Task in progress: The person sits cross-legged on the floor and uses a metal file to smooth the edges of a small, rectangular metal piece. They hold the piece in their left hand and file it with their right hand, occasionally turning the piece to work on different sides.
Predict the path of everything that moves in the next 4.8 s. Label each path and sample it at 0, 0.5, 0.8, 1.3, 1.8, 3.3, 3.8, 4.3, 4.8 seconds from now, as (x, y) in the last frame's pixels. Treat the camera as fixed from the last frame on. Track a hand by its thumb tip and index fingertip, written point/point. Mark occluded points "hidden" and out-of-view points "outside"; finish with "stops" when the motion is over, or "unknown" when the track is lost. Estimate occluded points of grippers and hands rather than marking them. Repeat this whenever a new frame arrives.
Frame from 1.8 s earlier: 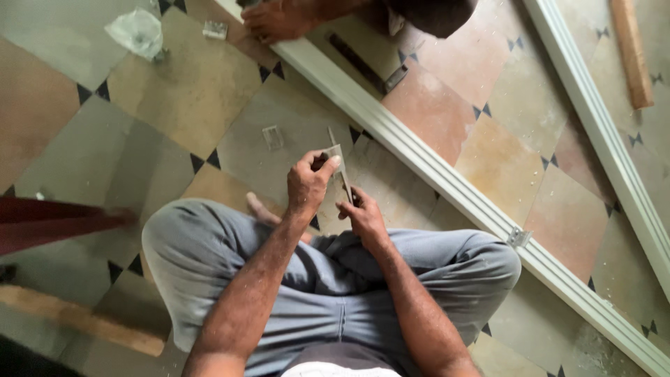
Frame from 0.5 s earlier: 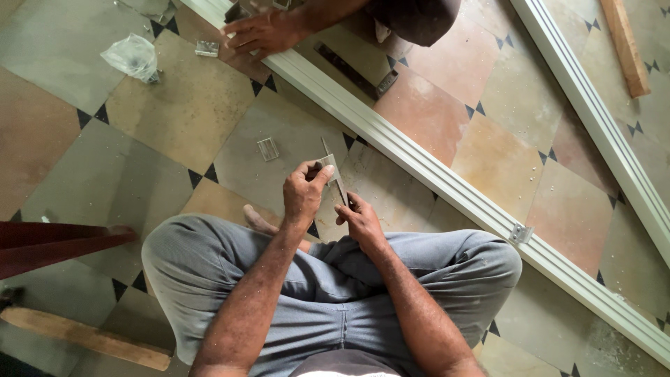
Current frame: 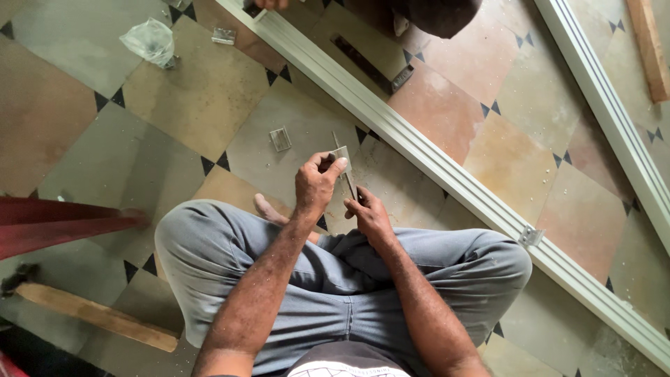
flat metal file: (349, 178) (347, 176) (346, 179) (345, 177) (344, 180) (340, 183) (341, 182) (380, 164) (378, 161)
small rectangular metal bracket: (340, 159) (335, 157) (335, 156) (326, 151) (323, 150) (330, 152) (331, 152) (359, 176) (356, 184)
left hand: (342, 159)/(335, 158) (338, 156)/(332, 155) (336, 155)/(332, 155) (325, 149)/(322, 148) (322, 148)/(320, 147) (331, 150)/(327, 149) (330, 152)/(327, 150) (361, 180)/(355, 168) (354, 184)/(351, 174)
right hand: (347, 200)/(346, 190) (347, 202)/(347, 190) (346, 203)/(346, 191) (346, 204)/(347, 190) (348, 207)/(348, 192) (341, 212)/(347, 193) (343, 205)/(344, 193) (367, 188)/(372, 173) (362, 195)/(372, 175)

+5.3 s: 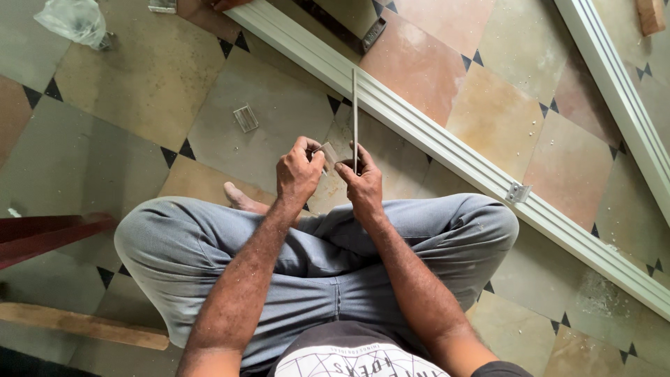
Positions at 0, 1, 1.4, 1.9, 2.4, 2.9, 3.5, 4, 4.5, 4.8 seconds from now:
flat metal file: (355, 126) (342, 127) (356, 121) (360, 122) (325, 135) (325, 128) (314, 138) (315, 137) (344, 128) (339, 131)
small rectangular metal bracket: (331, 156) (330, 163) (339, 158) (339, 156) (293, 123) (291, 124) (295, 132) (299, 133) (303, 124) (309, 124)
left hand: (319, 151)/(315, 150) (325, 145)/(320, 152) (326, 150)/(327, 148) (339, 160)/(343, 159) (291, 124)/(294, 119) (298, 127)/(299, 123) (306, 131)/(307, 134) (306, 132)/(307, 131) (311, 130)/(303, 124) (318, 132)/(306, 125)
right hand: (338, 165)/(351, 142) (336, 172)/(343, 147) (340, 163)/(351, 142) (346, 165)/(355, 141) (333, 179)/(343, 147) (334, 173)/(342, 141) (327, 175)/(334, 143) (329, 176)/(334, 143) (344, 160)/(356, 135) (338, 161)/(347, 138)

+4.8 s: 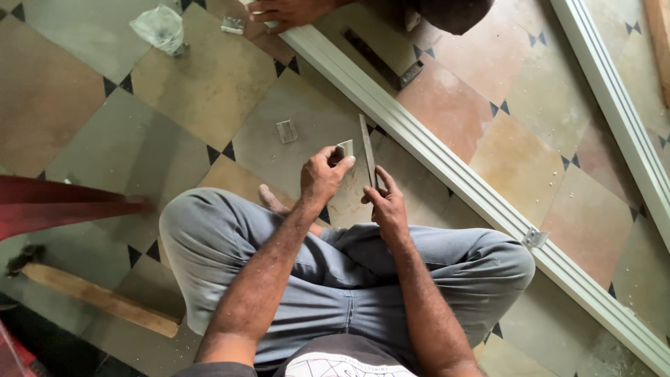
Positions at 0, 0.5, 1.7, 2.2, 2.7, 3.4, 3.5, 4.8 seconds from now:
flat metal file: (370, 160) (366, 159) (360, 162) (360, 156) (364, 174) (358, 175) (360, 174) (360, 164)
small rectangular metal bracket: (344, 151) (344, 151) (350, 155) (342, 146) (325, 140) (323, 140) (327, 139) (333, 142)
left hand: (352, 158)/(341, 152) (353, 158)/(341, 151) (355, 162)/(345, 155) (349, 155)/(338, 151) (331, 144)/(323, 141) (329, 145)/(322, 142) (331, 145)/(324, 141) (336, 146)/(334, 146)
right hand: (366, 187)/(376, 167) (363, 187)/(374, 165) (358, 190)/(370, 167) (360, 192)/(372, 167) (362, 193)/(366, 172) (357, 194)/(361, 177) (359, 195)/(363, 177) (359, 194)/(368, 173)

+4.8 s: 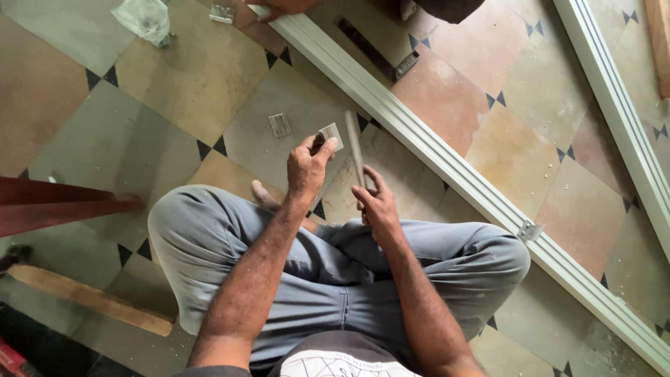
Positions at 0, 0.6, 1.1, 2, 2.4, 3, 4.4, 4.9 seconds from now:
flat metal file: (357, 159) (365, 152) (390, 163) (368, 175) (368, 175) (366, 172) (351, 179) (356, 175)
small rectangular metal bracket: (330, 137) (330, 137) (327, 137) (331, 138) (331, 139) (332, 140) (343, 145) (353, 160)
left hand: (333, 141)/(330, 141) (335, 142)/(329, 140) (329, 139)/(327, 138) (333, 142)/(329, 140) (335, 143)/(329, 141) (336, 143)/(331, 141) (348, 146)/(339, 142) (357, 160)/(350, 161)
right hand: (356, 190)/(366, 168) (358, 186)/(366, 163) (386, 180)/(373, 163) (362, 188)/(357, 177) (362, 187)/(358, 177) (358, 188)/(356, 176) (345, 198)/(347, 185) (349, 192)/(348, 179)

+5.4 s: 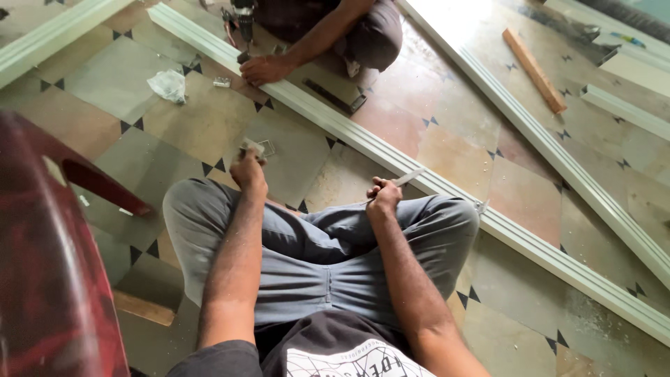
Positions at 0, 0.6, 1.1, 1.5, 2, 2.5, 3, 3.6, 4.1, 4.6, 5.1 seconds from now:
flat metal file: (400, 181) (398, 146) (343, 150) (342, 152) (340, 143) (319, 105) (328, 110) (334, 110) (324, 112) (323, 96) (329, 106)
small rectangular metal bracket: (252, 149) (294, 104) (270, 116) (290, 100) (318, 99) (319, 107) (317, 105) (312, 104) (321, 109) stops
left hand: (251, 145)/(251, 144) (296, 112)/(295, 108) (270, 118)/(273, 121) (291, 101)/(293, 105) (318, 107)/(313, 95) (321, 112)/(320, 101) (325, 112)/(318, 102) (316, 111)/(310, 96) (320, 115)/(316, 104) (326, 113)/(323, 102) (326, 115)/(322, 102)
right hand: (384, 178)/(389, 176) (380, 161)/(387, 149) (332, 160)/(337, 152) (330, 164)/(337, 154) (333, 169)/(342, 152) (338, 136)/(336, 113) (348, 144)/(345, 121) (349, 144)/(346, 120) (340, 151)/(339, 126) (337, 140)/(338, 116) (341, 150)/(344, 129)

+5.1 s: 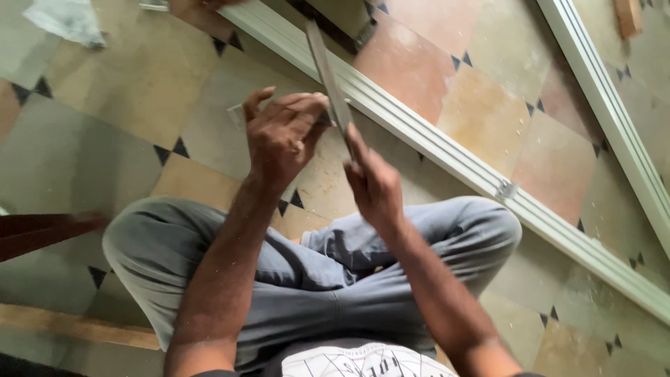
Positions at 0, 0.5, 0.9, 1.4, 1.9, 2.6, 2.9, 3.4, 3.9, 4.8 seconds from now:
flat metal file: (332, 89) (320, 118) (322, 89) (322, 95) (381, 89) (350, 101) (366, 103) (371, 103) (357, 104) (350, 97)
small rectangular metal bracket: (329, 113) (314, 100) (312, 114) (306, 112) (335, 123) (358, 161) (353, 162) (353, 163) (325, 145) (327, 153)
left hand: (329, 121)/(324, 103) (315, 114)/(305, 98) (319, 120)/(305, 100) (312, 121)/(298, 100) (333, 132)/(329, 112) (357, 149)/(353, 146) (335, 135)/(336, 138) (332, 132)/(333, 137) (313, 125)/(328, 129) (317, 126)/(328, 139)
right hand: (349, 166)/(355, 133) (343, 189)/(345, 156) (350, 167)/(351, 133) (348, 168)/(352, 132) (369, 153)/(386, 113) (355, 167)/(372, 124) (364, 162)/(380, 120) (365, 163)/(384, 123) (356, 166)/(377, 124) (355, 154)/(365, 115)

